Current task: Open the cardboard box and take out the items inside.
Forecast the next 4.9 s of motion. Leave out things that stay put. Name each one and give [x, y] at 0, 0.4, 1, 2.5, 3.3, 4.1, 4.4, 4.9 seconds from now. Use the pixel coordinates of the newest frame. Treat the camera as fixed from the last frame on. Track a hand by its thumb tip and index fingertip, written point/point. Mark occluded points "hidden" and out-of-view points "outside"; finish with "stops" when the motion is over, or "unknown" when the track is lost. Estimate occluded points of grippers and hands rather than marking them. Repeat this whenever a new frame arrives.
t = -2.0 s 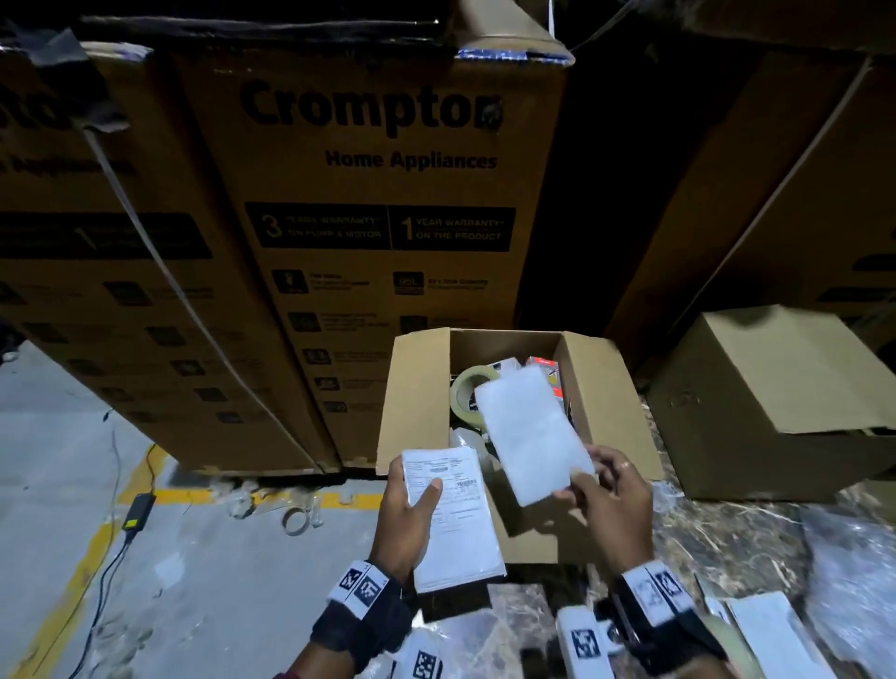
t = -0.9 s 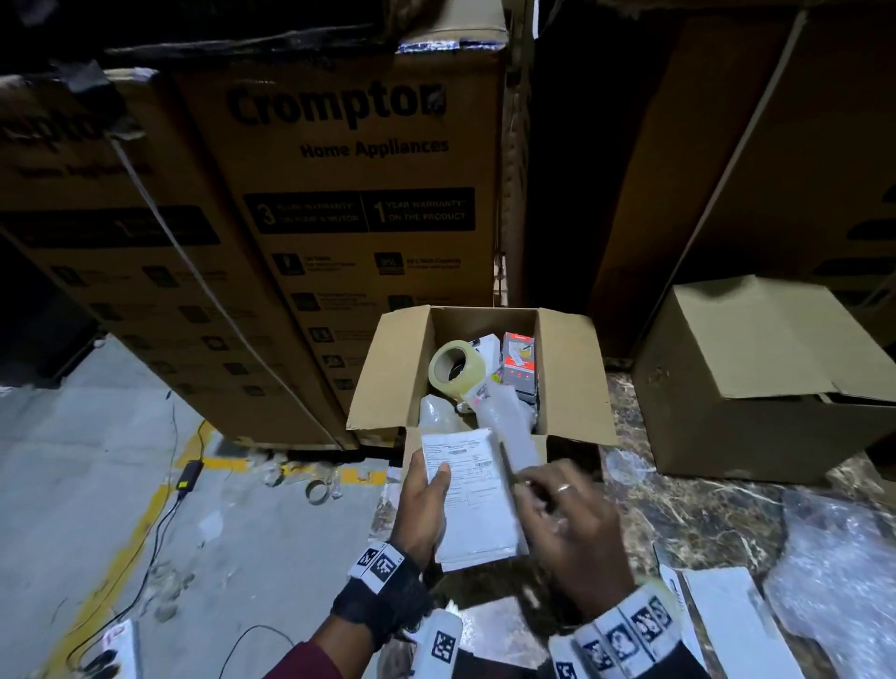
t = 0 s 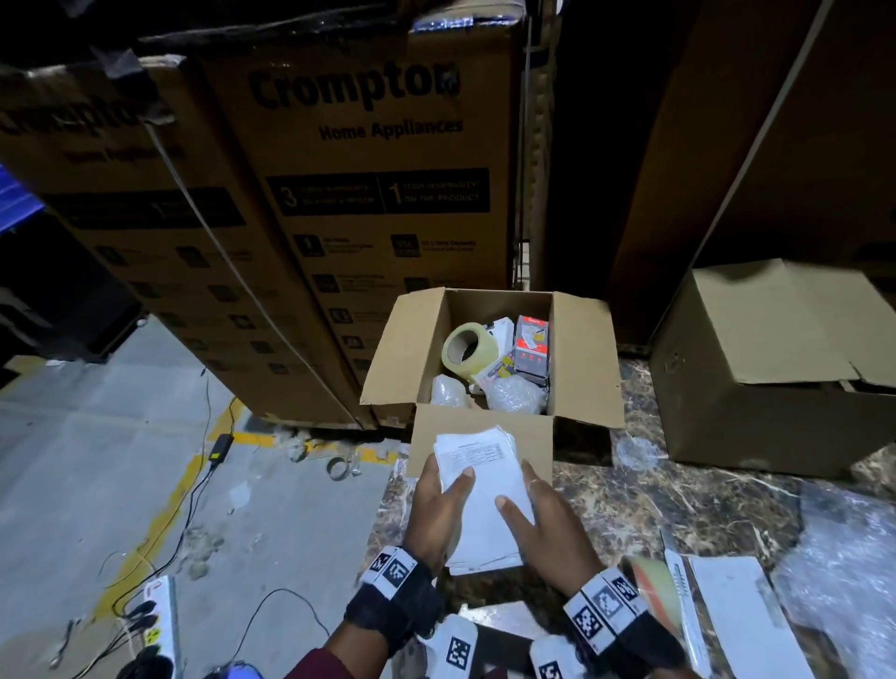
stack of white printed paper slips: [483, 500] [454, 509] [409, 559] [419, 561] stops
larger bubble-wrapped item: [514, 395] [514, 395] [514, 395] [514, 395] hidden [508, 404] [489, 541] [471, 567]
left hand: [468, 474]/[464, 451] [448, 491]/[446, 464] [393, 578]/[365, 596] [413, 438]/[402, 403] [463, 427]/[425, 365] [464, 428]/[437, 375] [461, 430]/[440, 379] [452, 424]/[441, 382]
right hand: [498, 497]/[518, 457] [476, 500]/[468, 474] [465, 569]/[465, 554] [476, 441]/[474, 429] [479, 404]/[506, 377] [471, 428]/[513, 374] [468, 571]/[485, 500] [448, 591]/[481, 525]

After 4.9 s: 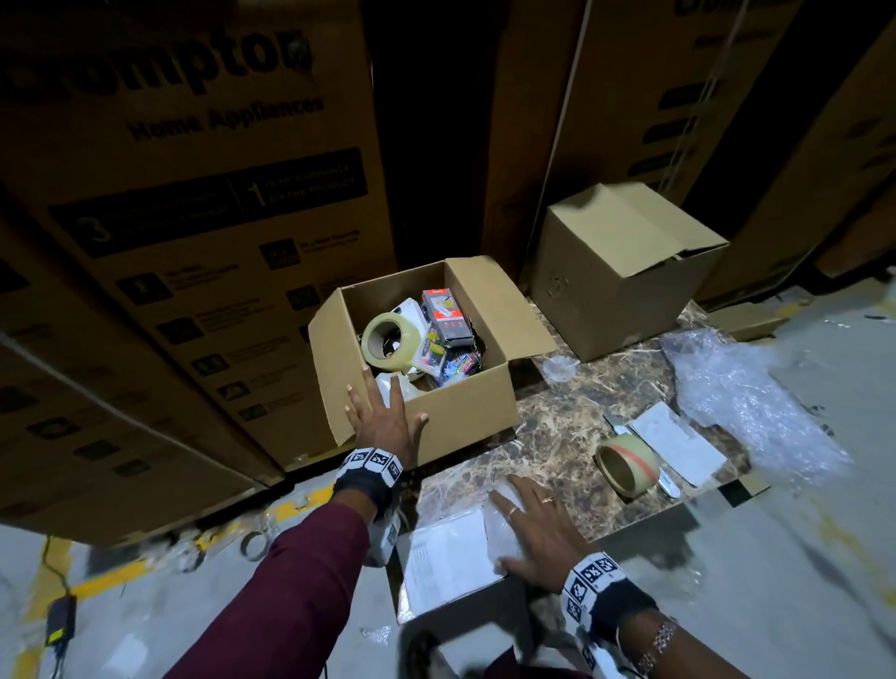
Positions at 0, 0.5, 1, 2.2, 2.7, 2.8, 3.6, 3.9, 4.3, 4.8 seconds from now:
smaller bubble-wrapped item: [398, 386] [398, 386] [398, 386] [391, 372] [503, 364] [535, 399] [552, 506] [554, 497] [566, 492] [566, 492]
left hand: [425, 411]/[392, 378] [421, 414]/[389, 382] [422, 414]/[379, 375] [430, 410]/[367, 377] stops
right hand: [498, 559]/[496, 484] [505, 553]/[510, 469] [463, 396]/[463, 359] [396, 390]/[388, 355] [511, 398]/[491, 329] [539, 430]/[523, 363] [563, 528]/[539, 456] [547, 503]/[541, 436] [433, 383]/[421, 327] [393, 360]/[369, 313]

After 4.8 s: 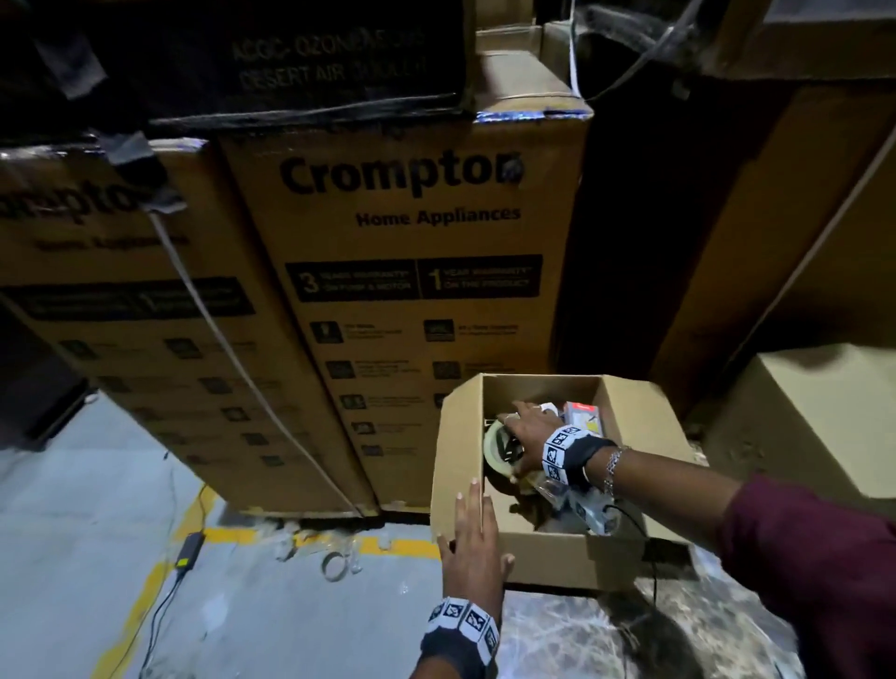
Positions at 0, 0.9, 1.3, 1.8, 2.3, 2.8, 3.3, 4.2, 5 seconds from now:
open cardboard box: [549, 476] [557, 475] [557, 480] [554, 481] [556, 481] [559, 498] [557, 489] stops
roll of clear yellowish tape: [505, 445] [597, 464] [689, 634] [654, 634] [660, 657] [658, 650] stops
left hand: [511, 556]/[480, 493] [513, 553]/[483, 491] [513, 556]/[484, 495] [511, 562]/[484, 495] [517, 565]/[485, 496] [533, 539]/[499, 479] [561, 524]/[505, 472] [576, 550]/[501, 471] [577, 552]/[500, 475]
right hand: [512, 475]/[503, 412] [599, 496]/[607, 407] outside/[697, 574] outside/[675, 581] [649, 652]/[676, 575] [614, 590]/[638, 508] [573, 460]/[574, 400] [574, 471]/[545, 409] [565, 444]/[564, 407]

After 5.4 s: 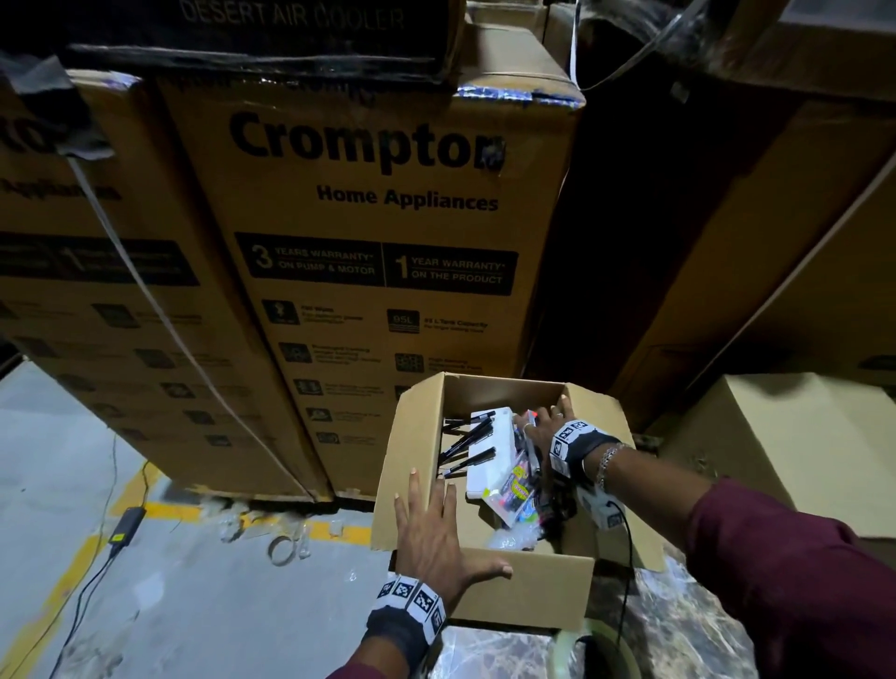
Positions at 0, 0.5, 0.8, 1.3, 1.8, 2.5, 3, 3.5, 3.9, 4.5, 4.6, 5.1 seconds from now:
small red and grey carton: [529, 424] [531, 424] [528, 428] [532, 518] outside outside outside stops
clear packet of pens with yellow label: [512, 489] [512, 489] [512, 489] [512, 489] [512, 489] [512, 489] [512, 489] [507, 491] [506, 491] [510, 465] [523, 470] [523, 673]
left hand: [518, 569]/[450, 480] [517, 568]/[451, 481] [519, 568]/[452, 481] [516, 567]/[452, 491] [500, 578]/[459, 503] [492, 573]/[463, 496] [492, 574]/[458, 505] [493, 574]/[459, 500] [493, 571]/[461, 491] [495, 572]/[456, 490] [495, 573]/[456, 490] [478, 564]/[465, 514]
right hand: [534, 468]/[519, 408] [525, 447]/[519, 408] [531, 470]/[522, 413] [531, 581]/[499, 458] outside/[557, 599] outside outside/[466, 666] [518, 497]/[513, 452] [522, 461]/[511, 440] [517, 466]/[535, 464] [525, 473]/[544, 476] [526, 672]/outside

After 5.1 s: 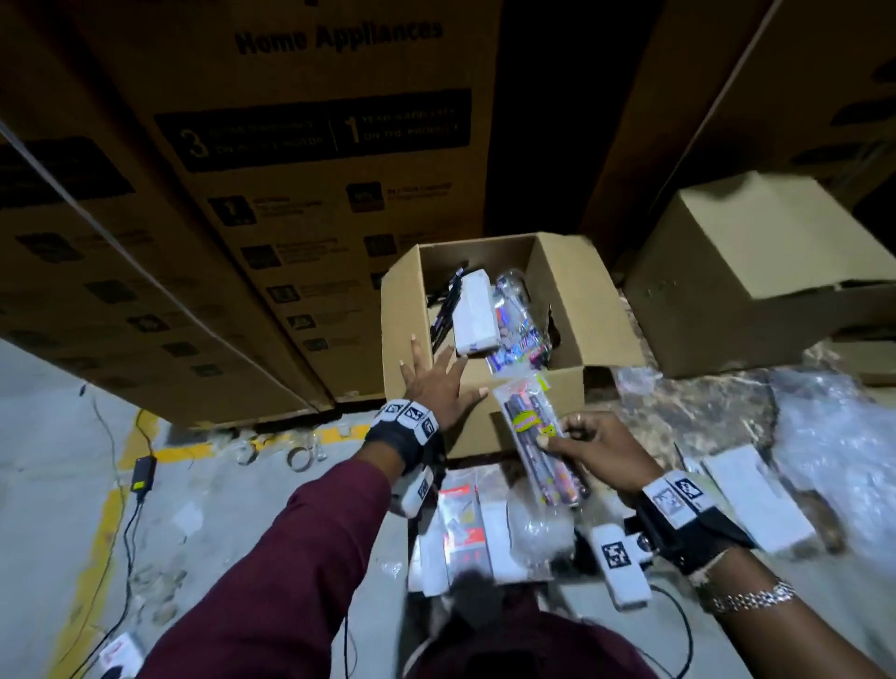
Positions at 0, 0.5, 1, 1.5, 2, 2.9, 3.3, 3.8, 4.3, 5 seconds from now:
clear packet of pens with yellow label: [539, 441] [467, 524] [459, 530] [466, 501] stops
small white box: [475, 311] [475, 311] [475, 311] [475, 311] [470, 306] [471, 290] [480, 283] [549, 348] [502, 442] [472, 448]
left hand: [485, 390]/[464, 358] [484, 388]/[463, 356] [484, 388]/[463, 356] [484, 386]/[463, 355] [482, 385]/[461, 360] [484, 387]/[465, 372] [483, 386]/[465, 374] [476, 410]/[467, 373] [469, 402]/[469, 364] [464, 399]/[468, 374]
right hand: [541, 442]/[549, 446] [467, 527]/[488, 525] [477, 535]/[484, 515] [501, 458]/[513, 467] [465, 306]/[489, 279] [460, 316]/[498, 265] [476, 300]/[498, 275] [572, 381]/[571, 326] [537, 477]/[516, 403] [518, 477]/[482, 413]

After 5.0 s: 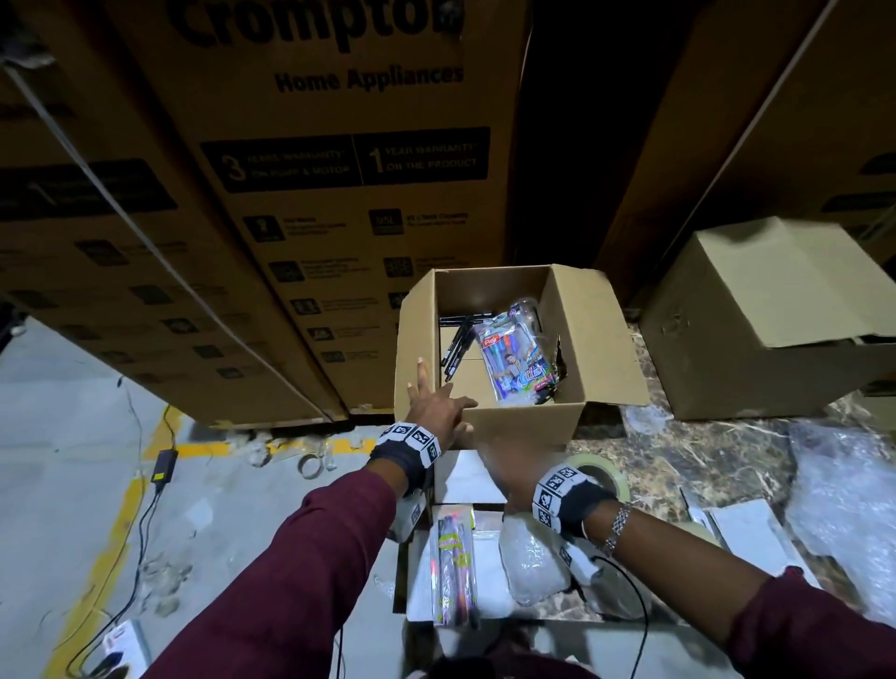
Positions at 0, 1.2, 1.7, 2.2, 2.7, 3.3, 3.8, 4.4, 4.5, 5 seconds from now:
small white box: [469, 476] [486, 490] stops
bunch of black pens: [458, 342] [458, 342] [452, 339] [453, 343] [450, 332] [453, 338] [452, 312] [503, 351] [515, 393] [491, 518]
left hand: [465, 426]/[472, 402] [470, 429]/[466, 378] [478, 427]/[468, 374] [480, 422]/[474, 380] [483, 422]/[476, 380] [481, 423]/[474, 379] [480, 424]/[475, 384] [482, 429]/[472, 391] stops
right hand: [512, 511]/[481, 442] [484, 366]/[480, 347] [467, 328]/[456, 322] [466, 336]/[466, 328] [468, 342]/[454, 306] [463, 332]/[453, 320] [457, 316]/[448, 291] [485, 368]/[496, 362] [496, 411]/[499, 405] [488, 537]/[500, 505]

